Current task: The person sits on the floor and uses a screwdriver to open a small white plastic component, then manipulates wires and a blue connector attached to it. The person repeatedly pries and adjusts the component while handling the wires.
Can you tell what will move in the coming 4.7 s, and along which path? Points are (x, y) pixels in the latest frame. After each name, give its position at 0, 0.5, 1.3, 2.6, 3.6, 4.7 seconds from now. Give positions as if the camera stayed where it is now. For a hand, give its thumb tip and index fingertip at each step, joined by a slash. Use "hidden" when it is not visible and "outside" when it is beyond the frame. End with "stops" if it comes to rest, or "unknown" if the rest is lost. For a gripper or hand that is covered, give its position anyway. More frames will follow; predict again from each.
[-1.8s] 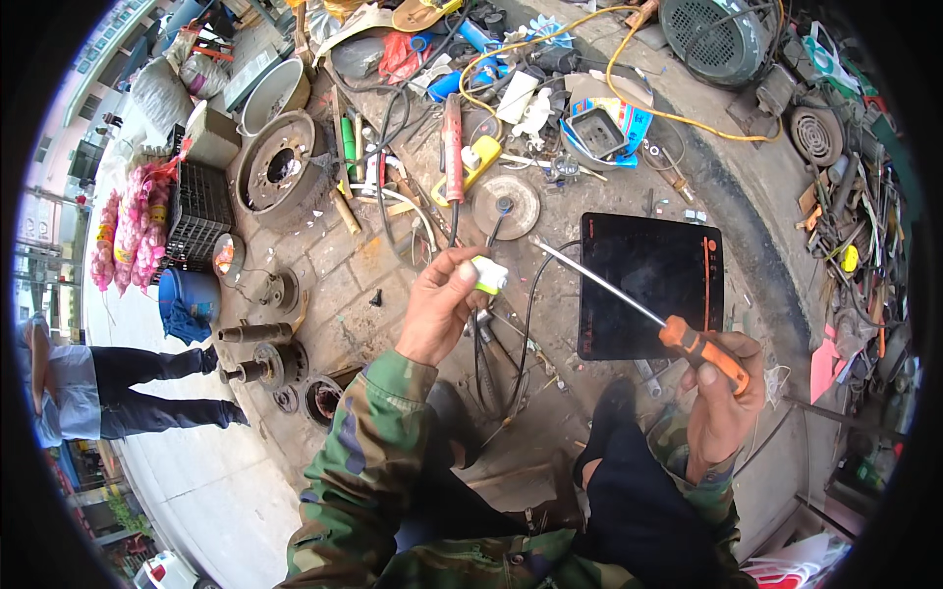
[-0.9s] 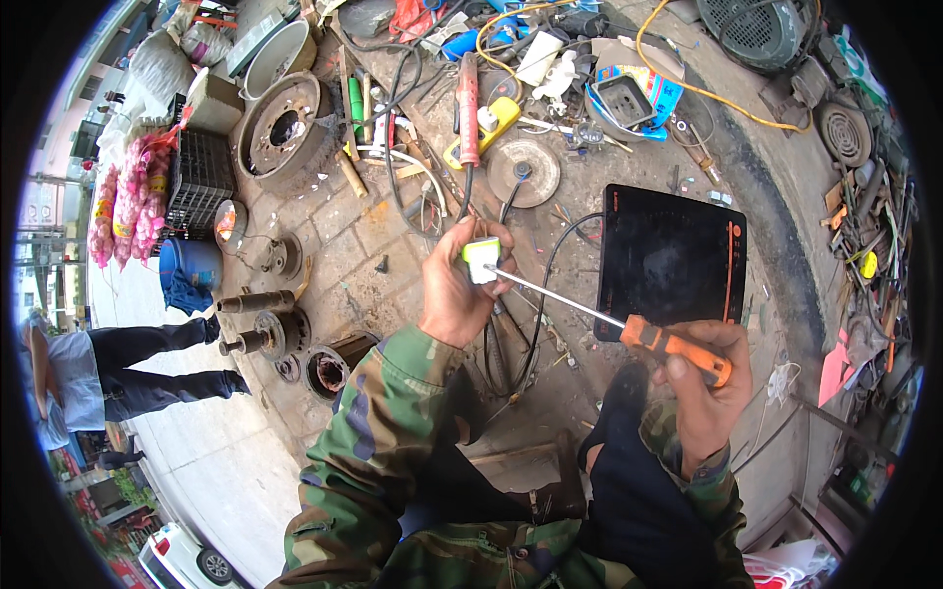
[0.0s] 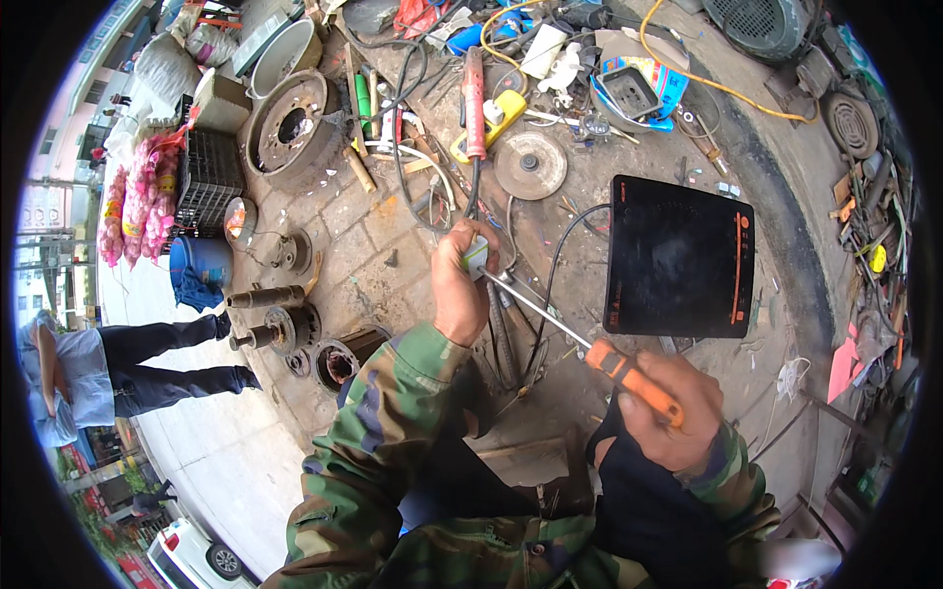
orange and black screwdriver: (601, 356) (623, 331) (629, 322) (643, 321) (651, 317) (677, 317)
green and white plug body: (474, 258) (488, 257) (494, 262) (503, 266) (508, 265) (529, 269)
white plug cover: (477, 261) (494, 260) (498, 265) (509, 269) (513, 268) (535, 272)
left hand: (462, 230)/(486, 240) (476, 223)/(499, 237) (485, 229)/(505, 242) (495, 230)/(513, 244) (496, 225)/(522, 246) (513, 225)/(545, 249)
right hand: (625, 394)/(645, 357) (666, 364)/(690, 328) (674, 352)/(692, 316) (702, 349)/(719, 305) (702, 343)/(715, 308) (736, 343)/(745, 313)

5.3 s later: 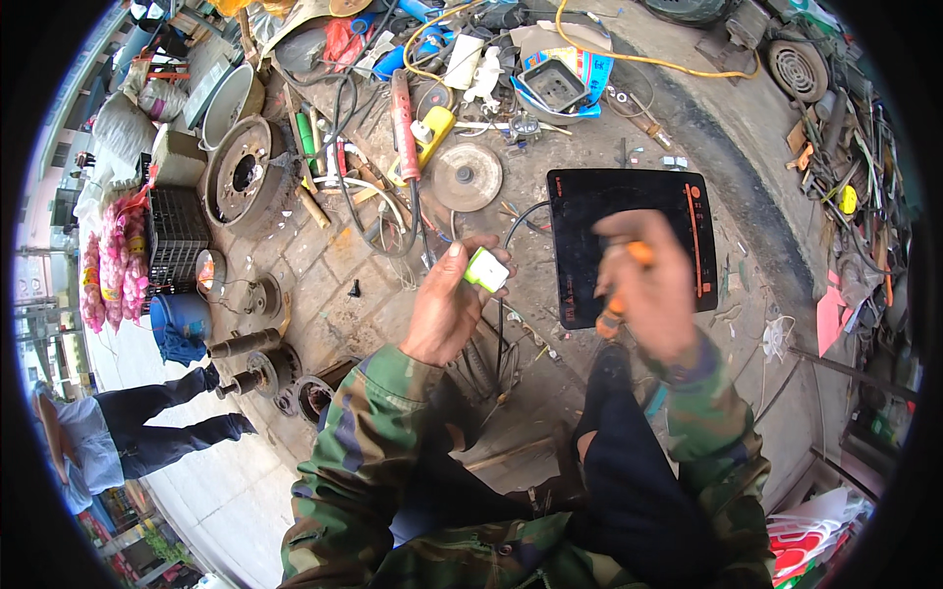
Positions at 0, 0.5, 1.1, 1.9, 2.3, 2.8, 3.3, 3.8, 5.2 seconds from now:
orange and black screwdriver: (613, 309) (528, 291) (654, 277) (665, 289) (625, 286) (533, 355) (574, 347) hidden outside
green and white plug body: (485, 271) (493, 272) (483, 277) (496, 277) (505, 275) (552, 275) (537, 263) (500, 277) (443, 323)
white plug cover: (491, 274) (501, 275) (631, 255) (653, 278) stops
left hand: (455, 242)/(495, 240) (468, 252)/(496, 243) (458, 251)/(491, 246) (474, 257)/(505, 241) (480, 249)/(513, 241) (576, 285)/(573, 259) (548, 258)/(554, 248) (484, 243)/(521, 253) (415, 289)/(462, 299)
right hand: (608, 247)/(605, 232) (504, 294)/(518, 270) (631, 272)/(643, 258) (652, 288)/(665, 276) (595, 280)/(595, 280) (554, 259)/(540, 264) (569, 261)/(564, 281) (616, 229)/(626, 236) unknown

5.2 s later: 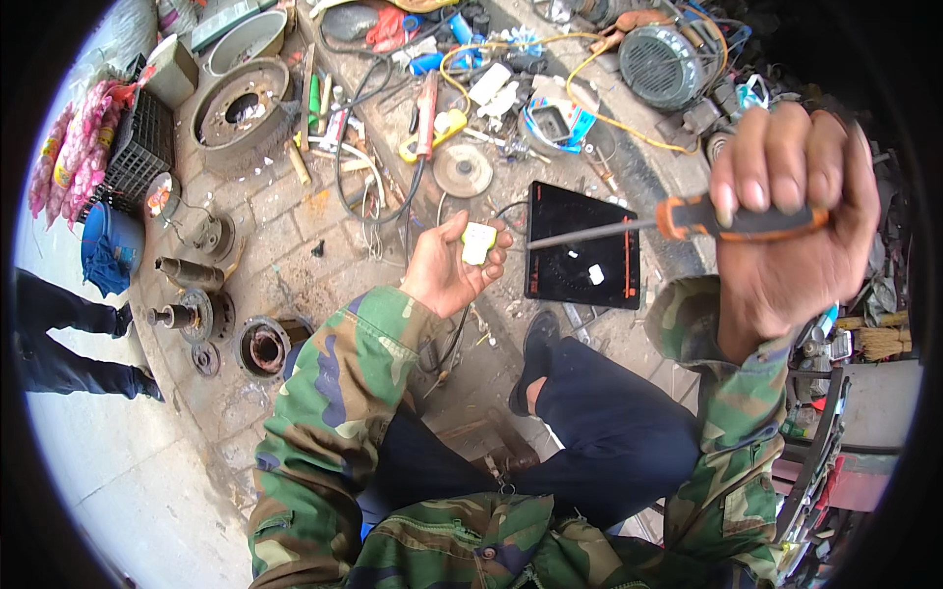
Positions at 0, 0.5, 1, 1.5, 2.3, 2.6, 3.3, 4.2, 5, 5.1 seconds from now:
orange and black screwdriver: (678, 219) (598, 165) (592, 172) (576, 192) (568, 212) (577, 194) (571, 209) (543, 218) (524, 306) (510, 301)
green and white plug body: (477, 243) (495, 246) (494, 246) (495, 250) (450, 216) (461, 215) (458, 246) (439, 262) (393, 245) (380, 243)
left hand: (461, 212)/(500, 225) (487, 215)/(514, 234) (487, 218)/(512, 235) (490, 225)/(508, 238) (444, 193)/(464, 206) (456, 189)/(477, 203) (451, 222)/(468, 238) (434, 239)/(451, 256) (380, 216)/(412, 228) (368, 215)/(400, 226)
right hand: (858, 140)/(826, 206) (679, 86)/(667, 122) (662, 99)/(646, 126) (659, 142)/(646, 178) (606, 232)/(608, 204) (617, 191)/(637, 169) (617, 183)/(626, 175) (592, 186)/(594, 176) (554, 305)/(520, 297) (541, 314)/(518, 277)

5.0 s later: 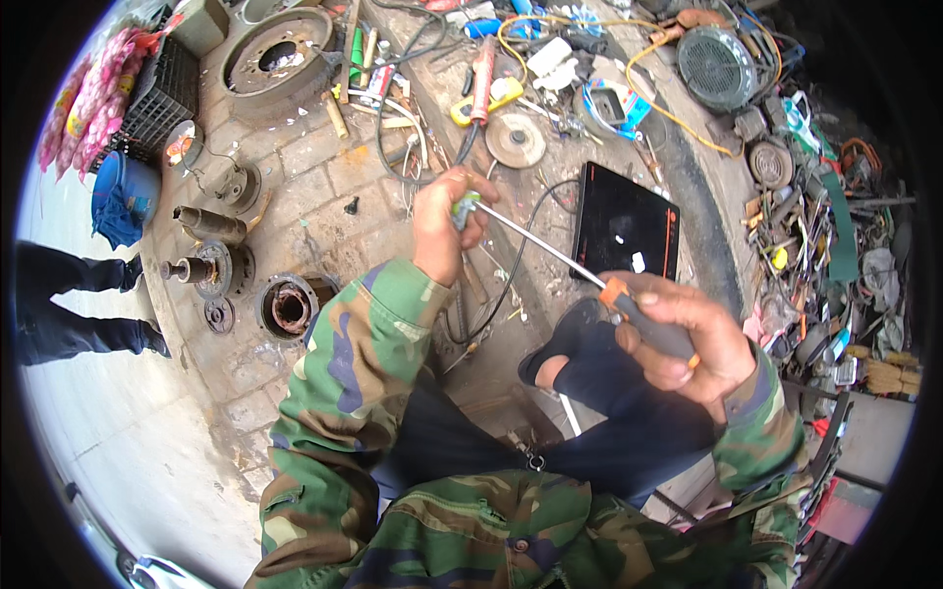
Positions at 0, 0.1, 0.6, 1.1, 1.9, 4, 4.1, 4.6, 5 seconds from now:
orange and black screwdriver: (610, 292) (603, 286) (615, 306) (598, 317) (586, 302) (599, 172) (606, 164) (602, 154) (610, 158)
green and white plug body: (464, 209) (450, 206) (462, 202) (454, 218) (439, 213) (441, 198) (448, 199) (464, 204) (468, 206)
left hand: (454, 176)/(486, 193) (441, 173)/(472, 190) (450, 158)/(485, 186) (434, 171)/(473, 207) (423, 177)/(453, 203) (427, 154)/(464, 170) (446, 156)/(474, 175) (465, 168)/(490, 187) (470, 171)/(497, 190)
right hand: (646, 295)/(603, 281) (636, 303)/(609, 261) (652, 326)/(614, 293) (630, 340)/(594, 307) (602, 330)/(582, 286) (651, 145)/(660, 120) (662, 121)/(665, 126) (663, 109)/(663, 119) (668, 111)/(665, 116)

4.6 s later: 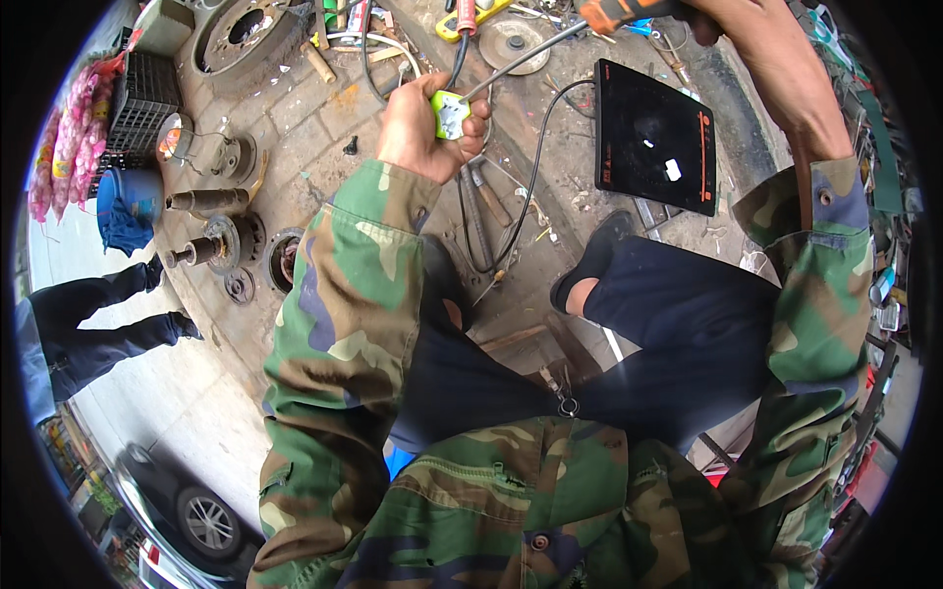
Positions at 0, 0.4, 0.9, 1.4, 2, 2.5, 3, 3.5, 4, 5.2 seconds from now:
orange and black screwdriver: (592, 19) (602, 18) (592, 14) (608, 25) (607, 25) (616, 26) (647, 3) (623, 11) (597, 154) (582, 196)
green and white plug body: (449, 115) (454, 116) (460, 117) (461, 122) (466, 122) (473, 127) (475, 123) (475, 120) (412, 95) (390, 117)
left hand: (442, 76)/(477, 91) (449, 78)/(486, 93) (455, 78)/(495, 95) (457, 83)/(496, 100) (463, 86)/(502, 102) (470, 87)/(507, 106) (477, 82)/(511, 107) (475, 79)/(509, 104) (388, 52)/(442, 80) (365, 77)/(408, 105)
right hand: outside outside outside outside outside outside outside outside (644, 180)/(626, 157) (606, 215)/(576, 191)

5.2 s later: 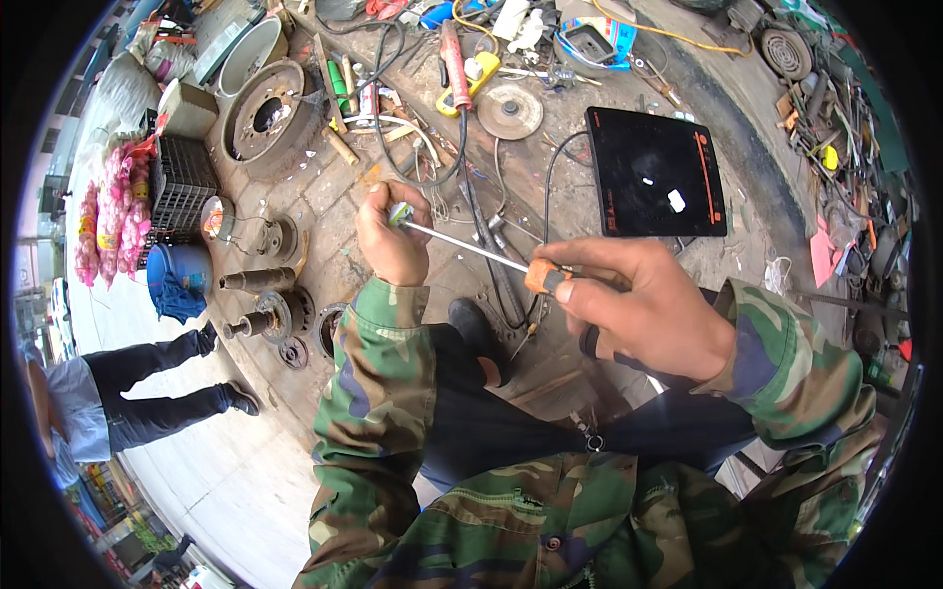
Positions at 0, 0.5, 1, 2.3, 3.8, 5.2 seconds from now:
orange and black screwdriver: (542, 275) (548, 273) (544, 249) (509, 172) (566, 126) (568, 126)
green and white plug body: (399, 215) (407, 198) (399, 199) (461, 216) (479, 223) (483, 234)
left hand: (372, 183)/(413, 202) (375, 170)/(420, 186) (370, 170)/(412, 184) (451, 182)/(481, 194) (472, 187)/(508, 202) (475, 197)/(509, 214)
right hand: (559, 291)/(541, 270) (574, 290)/(547, 281) (600, 261)/(553, 252) (569, 45)/(588, 65) (606, 41)/(617, 59) (609, 59)/(621, 73)

